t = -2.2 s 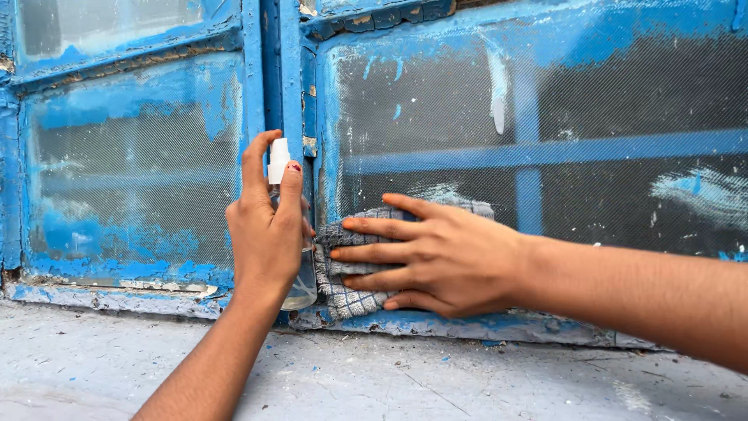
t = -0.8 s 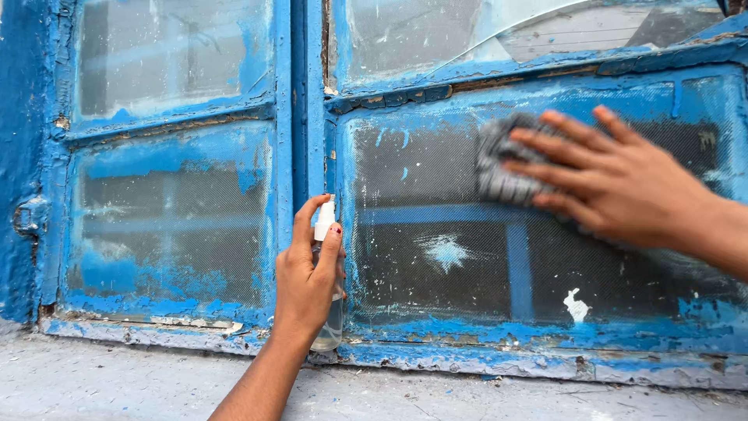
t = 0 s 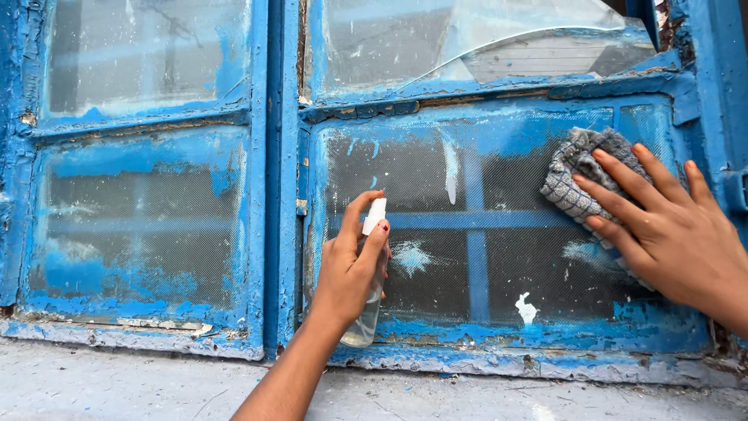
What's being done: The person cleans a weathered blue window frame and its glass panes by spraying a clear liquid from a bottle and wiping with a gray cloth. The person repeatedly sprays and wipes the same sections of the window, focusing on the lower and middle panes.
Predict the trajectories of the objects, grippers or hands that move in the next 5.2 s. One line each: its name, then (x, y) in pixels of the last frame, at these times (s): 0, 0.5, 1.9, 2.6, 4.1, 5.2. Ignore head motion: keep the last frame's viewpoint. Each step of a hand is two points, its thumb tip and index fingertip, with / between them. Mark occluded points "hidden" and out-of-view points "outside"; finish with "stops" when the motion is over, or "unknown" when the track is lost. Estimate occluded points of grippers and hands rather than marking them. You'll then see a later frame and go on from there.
clear spray bottle with white nozzle: (368, 275) (368, 295) (322, 271) (329, 272) (333, 273) (304, 268)
gray checkered cloth: (598, 187) (593, 186) (413, 306) (419, 307) (429, 306) (601, 305)
left hand: (382, 225)/(379, 194) (392, 242)/(396, 223) (327, 217)/(316, 194) (334, 217)/(326, 193) (338, 221)/(330, 197) (317, 220)/(308, 194)
right hand: (592, 224)/(580, 176) (587, 232)/(578, 185) (407, 339)/(378, 304) (424, 331)/(386, 300) (447, 344)/(389, 314) (620, 329)/(559, 327)

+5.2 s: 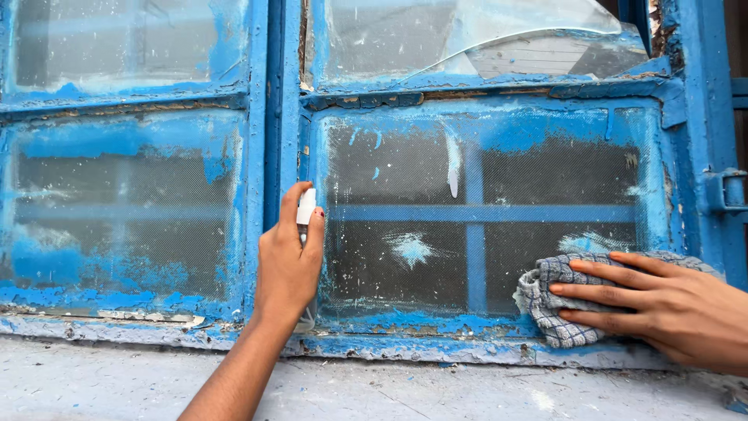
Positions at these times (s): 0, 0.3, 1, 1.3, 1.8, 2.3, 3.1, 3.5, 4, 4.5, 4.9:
clear spray bottle with white nozzle: (304, 260) (282, 263) (274, 268) (272, 273) (290, 273) (291, 280) (289, 277) (298, 285) (278, 272) (269, 268) (275, 276)
gray checkered cloth: (596, 297) (502, 134) (347, 210) (417, 280) (529, 291) (395, 270) (462, 172) (511, 144) (365, 297) (355, 269) (393, 142)
left hand: (318, 211)/(307, 184) (289, 214)/(277, 187) (281, 218)/(271, 190) (283, 222)/(274, 195) (307, 220)/(298, 189) (309, 230)/(303, 199) (301, 225)/(295, 199) (319, 229)/(319, 209) (289, 216)/(283, 193) (276, 215)/(267, 189) (284, 220)/(278, 195)
right hand: (613, 319)/(556, 318) (492, 162)/(483, 118) (330, 250)/(307, 210) (412, 332)/(374, 308) (540, 339)/(495, 315) (391, 309)/(355, 279) (461, 191)/(448, 150) (498, 167)/(504, 125) (360, 338)/(329, 314) (336, 312)/(310, 281) (367, 166)/(368, 124)

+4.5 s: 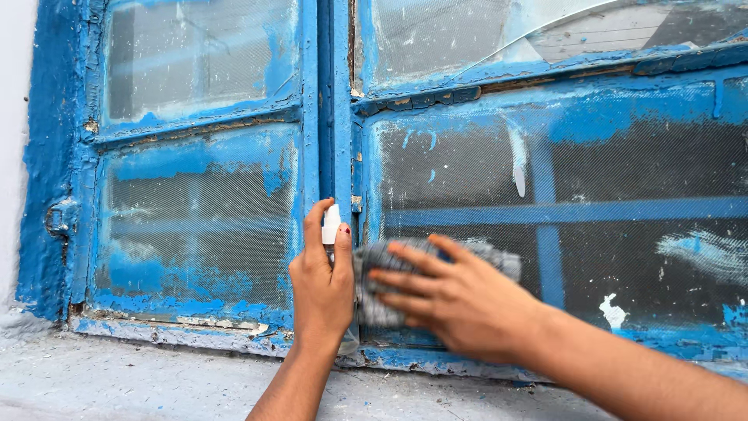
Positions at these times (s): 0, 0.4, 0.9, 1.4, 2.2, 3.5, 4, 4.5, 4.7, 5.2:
clear spray bottle with white nozzle: (338, 281) (344, 288) (345, 290) (362, 290) (368, 293) (367, 292) (372, 294) (361, 291) (367, 288) (380, 282)
gray checkered cloth: (423, 281) (458, 146) (420, 206) (686, 129) (688, 149) (702, 224) (547, 307) (620, 300) (678, 269) (555, 209)
left hand: (343, 228)/(332, 202) (350, 232)/(342, 208) (350, 231)/(341, 206) (374, 236)/(363, 207) (381, 240)/(370, 213) (382, 240)/(372, 213) (385, 241)/(375, 213) (373, 237)/(364, 210) (379, 236)/(370, 210) (397, 232)/(389, 201)
right hand: (406, 325)/(378, 293) (431, 172)/(430, 129) (396, 242)/(375, 205) (646, 150)/(643, 98) (653, 192)/(650, 135) (711, 281)/(667, 226) (553, 348)/(499, 324) (638, 358)/(578, 312) (698, 333)/(642, 286) (570, 249)/(531, 215)

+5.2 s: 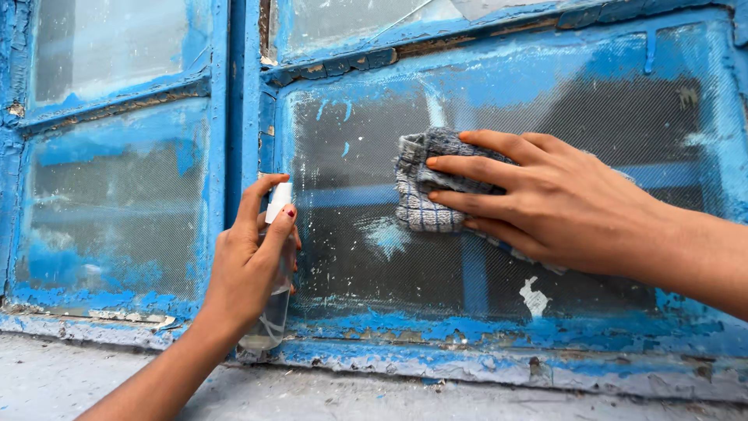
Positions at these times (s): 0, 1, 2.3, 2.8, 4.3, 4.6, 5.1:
clear spray bottle with white nozzle: (271, 271) (338, 169) (245, 88) (319, 65) (326, 119) (298, 166) (269, 165)
gray checkered cloth: (462, 187) (462, 150) (419, 153) (699, 115) (666, 169) (494, 78) (383, 212)
left hand: (290, 214)/(288, 182) (342, 146)/(337, 134) (271, 71)/(258, 92) (339, 50)/(326, 73) (345, 104)/(327, 120) (315, 150)/(310, 162) (296, 156)/(278, 160)
right hand: (478, 233)/(436, 194) (474, 178)/(432, 141) (441, 172)/(382, 151) (653, 164)/(658, 117) (736, 195)/(628, 180) (496, 106)/(448, 76) (392, 236)/(319, 211)

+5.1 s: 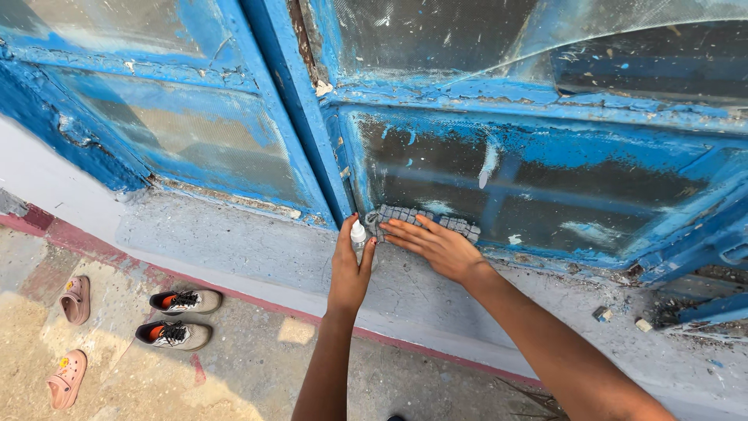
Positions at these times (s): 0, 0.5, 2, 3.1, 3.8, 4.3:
gray checkered cloth: (418, 226) (563, 235) (401, 190) (510, 198) (511, 239) (465, 153)
right hand: (423, 244)/(383, 235) (575, 264)/(537, 248) (416, 208)/(370, 198) (512, 221)/(474, 203) (521, 254)/(477, 244) (467, 176)/(426, 158)

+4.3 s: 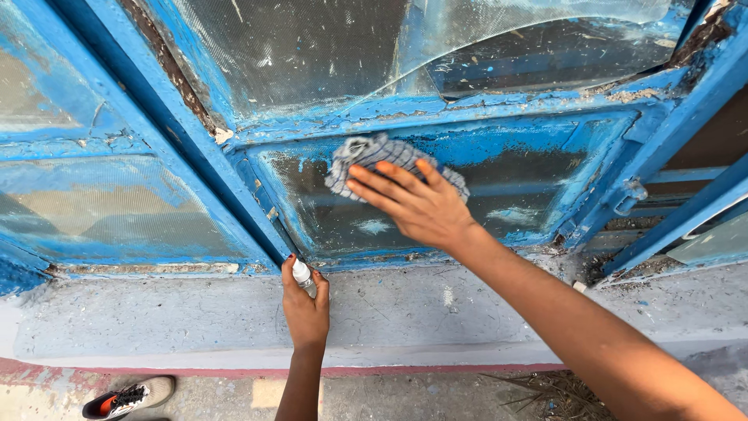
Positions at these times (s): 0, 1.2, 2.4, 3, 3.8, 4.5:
clear spray bottle with white nozzle: (306, 282) (305, 281) (304, 286) (360, 268) outside hidden
gray checkered cloth: (386, 170) (315, 205) (333, 194) (522, 214) hidden hidden
left hand: (317, 274)/(293, 255) (316, 273)/(290, 255) (316, 275)/(287, 258) (382, 265)/(348, 234) unknown
right hand: (393, 191)/(349, 182) (337, 215)/(282, 221) (351, 218)/(304, 210) (542, 240)/(505, 219) unknown

